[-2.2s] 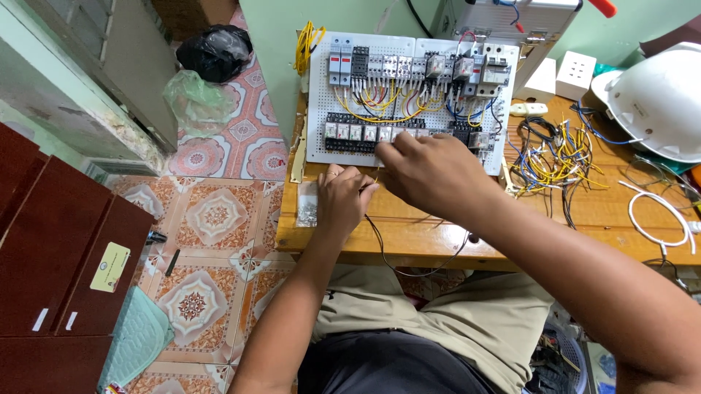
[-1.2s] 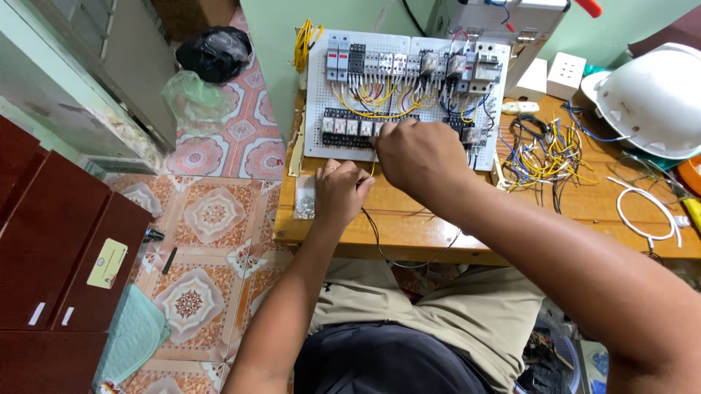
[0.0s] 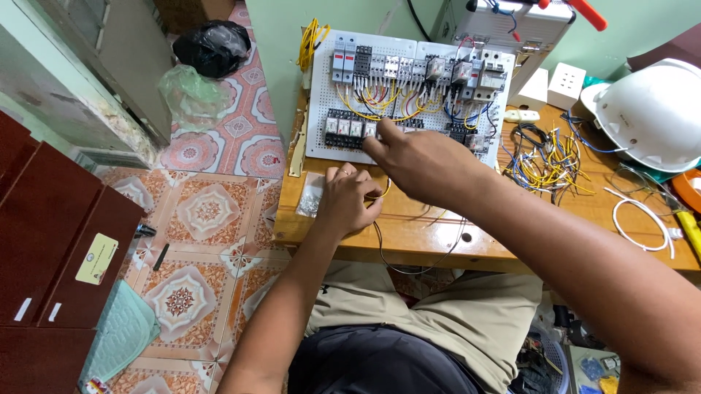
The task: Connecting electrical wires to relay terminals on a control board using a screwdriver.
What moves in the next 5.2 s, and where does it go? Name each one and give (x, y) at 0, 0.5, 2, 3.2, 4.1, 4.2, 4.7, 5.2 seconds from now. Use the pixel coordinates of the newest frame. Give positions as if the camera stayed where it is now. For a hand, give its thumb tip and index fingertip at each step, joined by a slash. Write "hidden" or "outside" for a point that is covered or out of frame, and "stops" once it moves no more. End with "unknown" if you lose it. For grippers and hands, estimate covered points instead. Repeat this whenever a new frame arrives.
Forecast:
orange and blue screwdriver: hidden hidden (462, 130) (548, 190) (398, 147) (395, 147) (389, 146) (397, 151)
short yellow wire: (387, 188) (389, 185) (384, 170) (399, 172) stops
left hand: (379, 198)/(375, 198) (382, 188)/(375, 190) (376, 176)/(377, 169) (389, 168)/(384, 169) stops
right hand: (396, 164)/(394, 154) (389, 157)/(384, 143) (453, 146)/(451, 120) (547, 194)/(550, 195) (437, 148)/(425, 165) (434, 146)/(423, 165) (422, 149)/(413, 165) (378, 150)/(402, 141)

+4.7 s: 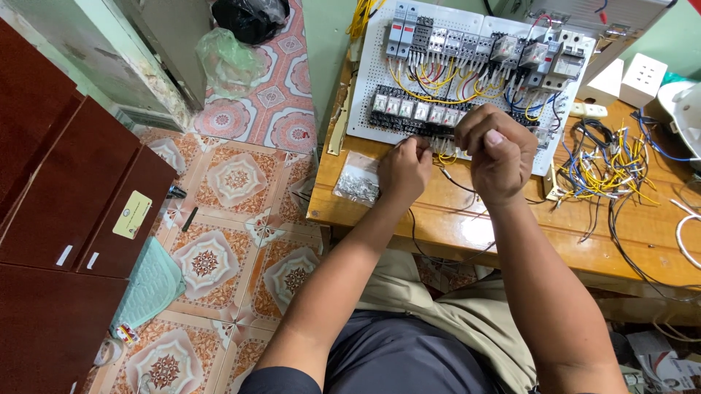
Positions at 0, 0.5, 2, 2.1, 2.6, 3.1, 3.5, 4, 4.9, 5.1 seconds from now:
orange and blue screwdriver: (447, 132) (455, 138) (445, 147) (446, 145) (452, 139) (445, 142) (456, 135) (469, 136) (462, 133) hidden
right hand: (485, 139)/(470, 156) (434, 135)/(461, 128) (457, 154)/(467, 141) (464, 161)/(460, 145) (461, 148)/(477, 132) (458, 145)/(469, 138) (455, 144)/(474, 131) (463, 144)/(486, 132) (465, 141)/(487, 153) (448, 143)/(458, 142)

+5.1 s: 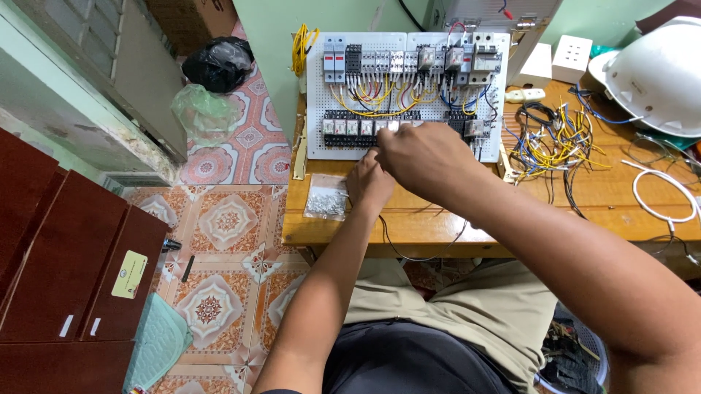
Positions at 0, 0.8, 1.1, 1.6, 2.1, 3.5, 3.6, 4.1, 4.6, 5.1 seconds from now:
orange and blue screwdriver: hidden hidden hidden hidden hidden (419, 136) (415, 139) (408, 141) (401, 143) hidden
left hand: (382, 167)/(385, 161) (391, 162)/(384, 173) (391, 165)/(390, 170) (390, 168)/(387, 170) (388, 166)/(385, 163) (395, 162)/(391, 162) (396, 162)/(392, 161) (396, 167)/(392, 161) (396, 160)/(392, 164) (392, 162)/(390, 166)
right hand: (389, 151)/(400, 149) (416, 151)/(402, 145) (401, 162)/(390, 149) (399, 151)/(396, 144) (408, 147)/(394, 133) (420, 141)/(432, 137) (417, 146)/(428, 141) (411, 149)/(424, 145) (405, 141)/(419, 134) (411, 151)/(423, 148)

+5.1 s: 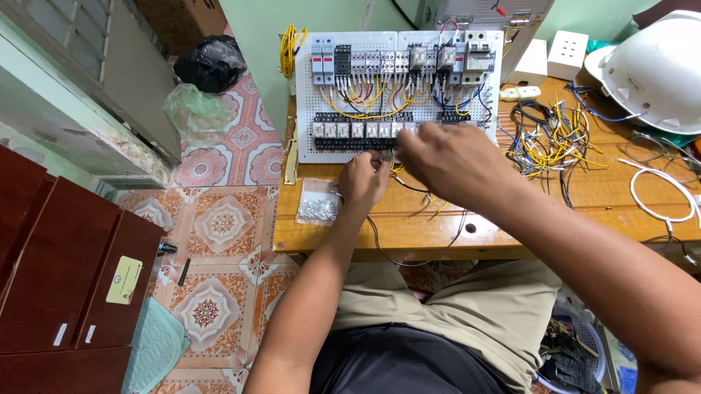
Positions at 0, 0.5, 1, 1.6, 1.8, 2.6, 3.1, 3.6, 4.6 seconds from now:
right hand: (402, 156)/(415, 152) (389, 162)/(378, 152) (392, 167)/(382, 162) (412, 155)/(406, 142) (412, 157)/(404, 144) (408, 158)/(396, 140) (402, 147)/(404, 143) (404, 153)/(417, 146) (400, 166)/(392, 159)

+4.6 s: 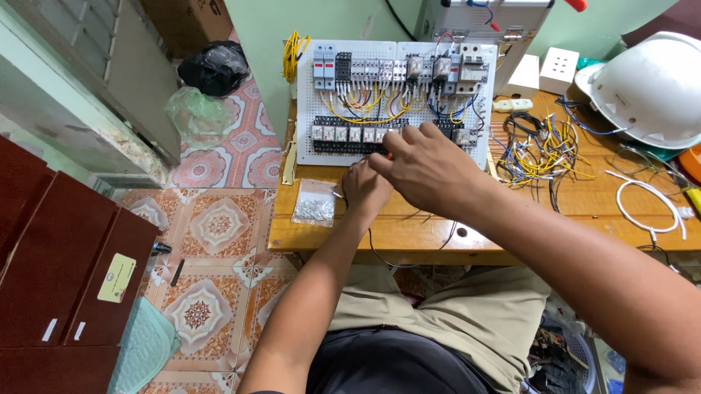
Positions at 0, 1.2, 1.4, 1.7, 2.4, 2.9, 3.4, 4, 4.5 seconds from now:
orange and blue screwdriver: (389, 156) (387, 150) hidden hidden hidden hidden (437, 121) (551, 141) (571, 162)
short yellow wire: hidden hidden (384, 179) (390, 174) (394, 174) (395, 173) (398, 172) (399, 168) (389, 170)
left hand: (385, 171)/(384, 178) (385, 175)/(384, 177) (387, 174)/(386, 170) (377, 155)/(371, 162) (386, 166)/(381, 164) (393, 165)/(388, 165) (398, 159)/(392, 166) (492, 176)/(491, 162) (401, 162)/(393, 170)
right hand: (395, 168)/(387, 161) (394, 168)/(378, 158) (406, 161)/(399, 150) (402, 162)/(397, 149) (403, 160)/(393, 146) (406, 161)/(395, 144) (423, 136)/(428, 110) (526, 154)/(528, 144) (550, 139)/(562, 151)

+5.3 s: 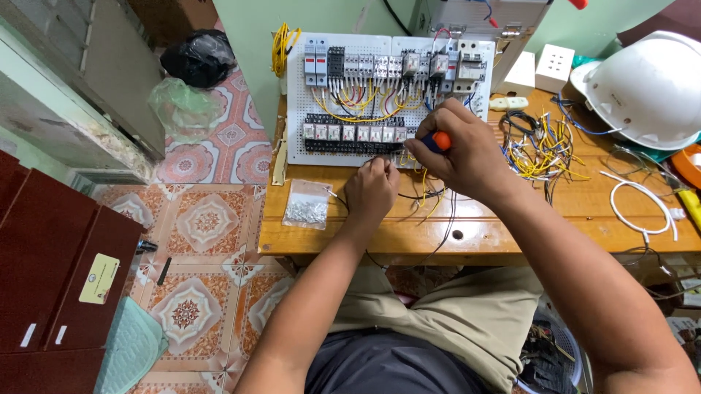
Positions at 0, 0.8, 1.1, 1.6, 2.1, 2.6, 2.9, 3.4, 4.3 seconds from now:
orange and blue screwdriver: (435, 142) (397, 157) hidden hidden hidden (405, 151) (405, 152) (461, 125) (558, 156)
left hand: (390, 170)/(386, 175) (390, 170)/(384, 177) (386, 170)/(382, 179) (393, 179)/(386, 182) (389, 174)/(385, 180) (394, 175)/(388, 183) (394, 178)/(389, 181) (397, 168)/(395, 174) (402, 161)/(402, 162)
right hand: (413, 141)/(423, 136) (400, 162)/(410, 151) (407, 171)/(408, 153) (403, 172)/(396, 141) (407, 164)/(402, 148) (400, 161)/(406, 139) (402, 172)/(407, 144) (437, 124)/(451, 113) (538, 161)/(550, 167)

